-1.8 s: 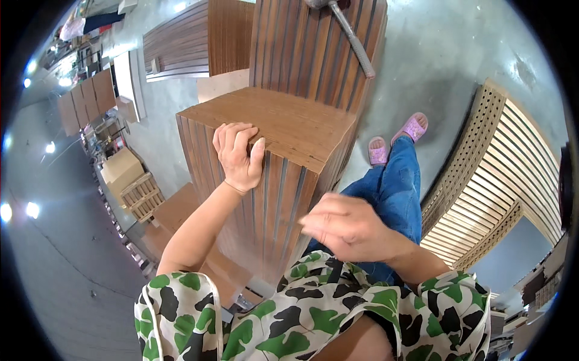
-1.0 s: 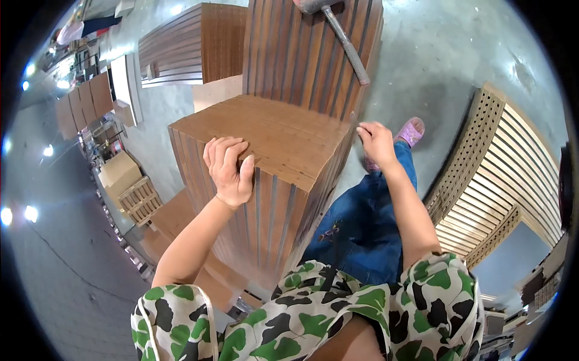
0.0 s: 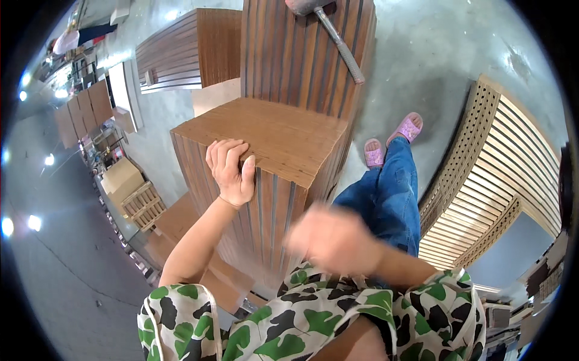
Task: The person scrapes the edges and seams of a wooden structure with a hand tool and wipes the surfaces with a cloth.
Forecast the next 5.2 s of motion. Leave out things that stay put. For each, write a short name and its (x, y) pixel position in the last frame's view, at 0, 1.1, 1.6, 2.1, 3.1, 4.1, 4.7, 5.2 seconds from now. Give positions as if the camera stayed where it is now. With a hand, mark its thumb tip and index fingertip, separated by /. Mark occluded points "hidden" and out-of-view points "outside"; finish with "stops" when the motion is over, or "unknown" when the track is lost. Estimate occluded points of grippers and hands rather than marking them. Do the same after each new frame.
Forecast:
small flat metal scraper blade: hidden hidden hidden (354, 116) (367, 207) (391, 210) (398, 208) (397, 212)
left hand: (253, 158)/(245, 146) (255, 156)/(247, 146) (256, 155)/(249, 144) (261, 154)/(255, 143) (262, 145)/(253, 140) (335, 145)/(315, 136) (339, 144)/(326, 127) (339, 137)/(329, 119)
right hand: (304, 243)/(296, 237) (314, 209)/(310, 204) (341, 153)/(339, 149) (360, 122)/(360, 120) (366, 194)/(367, 189) (392, 208)/(391, 208) (399, 205)/(397, 206) (397, 210)/(395, 211)

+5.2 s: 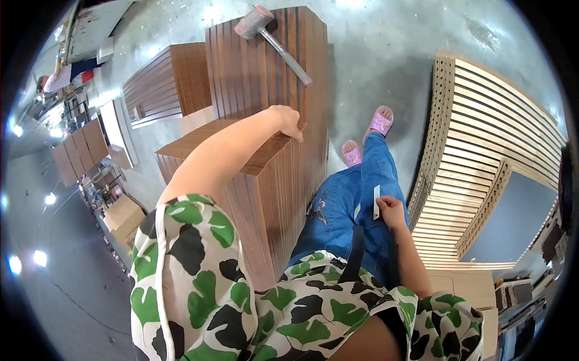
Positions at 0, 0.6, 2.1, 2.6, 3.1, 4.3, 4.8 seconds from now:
small flat metal scraper blade: (376, 202) (378, 192) hidden (320, 124) (313, 119) (343, 128) (313, 122)
left hand: (300, 139)/(290, 126) (272, 102)/(268, 100) (220, 163)/(216, 158) (226, 158)/(222, 152) (224, 162)/(219, 155) (224, 158)/(218, 155) (222, 163)/(218, 155)
right hand: (376, 200)/(375, 202) (377, 190)/(375, 192) (288, 182)/(289, 182) (323, 129)/(325, 127) (321, 122)/(319, 120) (344, 137)/(343, 136) (321, 125)/(320, 123)

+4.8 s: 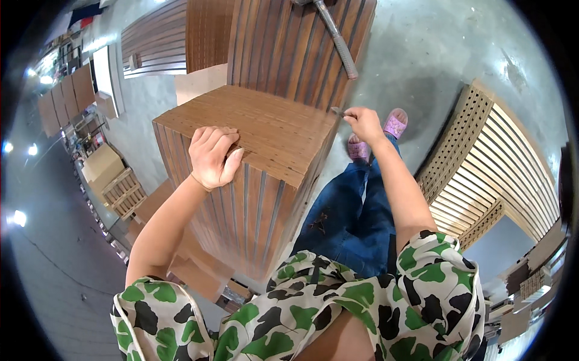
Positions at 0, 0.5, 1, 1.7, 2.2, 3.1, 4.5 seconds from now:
small flat metal scraper blade: (337, 112) (339, 114) (340, 115) (336, 111) (326, 147) (340, 113) (346, 125)
right hand: (345, 118)/(344, 114) (320, 185)/(315, 179) (344, 123)/(344, 118) (342, 118)/(341, 115) (322, 165)/(324, 165) (347, 121)/(346, 117) (348, 134)/(349, 131)

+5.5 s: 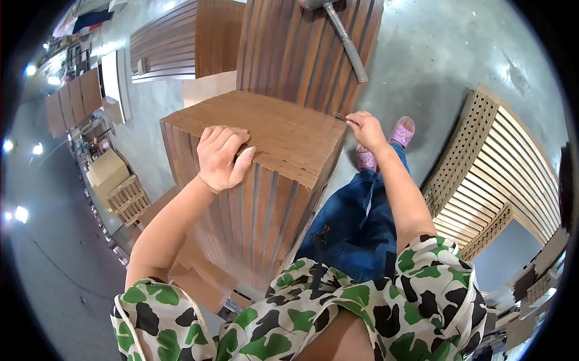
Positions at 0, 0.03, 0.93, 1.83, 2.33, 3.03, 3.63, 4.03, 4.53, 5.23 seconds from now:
small flat metal scraper blade: (341, 117) (342, 116) (351, 121) (393, 203) (400, 211) (398, 209) (400, 205) (407, 198) (428, 196) (432, 210)
left hand: (252, 146)/(246, 139) (253, 146)/(246, 139) (255, 147)/(250, 137) (335, 148)/(324, 128) (340, 127)/(324, 123) (335, 143)/(327, 132) (323, 166)/(315, 147) (319, 168)/(311, 150) (317, 164)/(309, 148) (316, 156)/(304, 139)
right hand: (349, 122)/(348, 117) (349, 122)/(348, 117) (353, 128)/(353, 125) (393, 209)/(394, 206) (399, 211)/(399, 209) (399, 207)/(399, 206) (400, 204)/(401, 202) (407, 198)/(407, 196) (427, 194)/(428, 192) (432, 210)/(433, 208)

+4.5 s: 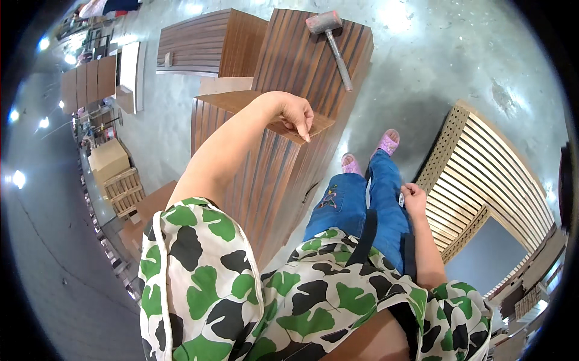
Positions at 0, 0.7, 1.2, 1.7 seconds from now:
small flat metal scraper blade: (403, 189) (407, 201) (423, 193) (379, 164)
left hand: (307, 142)/(302, 133) (307, 136)/(299, 125) (329, 128)/(326, 119) (326, 145)/(329, 127)
right hand: (401, 187)/(403, 186) (407, 201)/(408, 200) (422, 193)/(425, 192) (372, 153)/(373, 151)

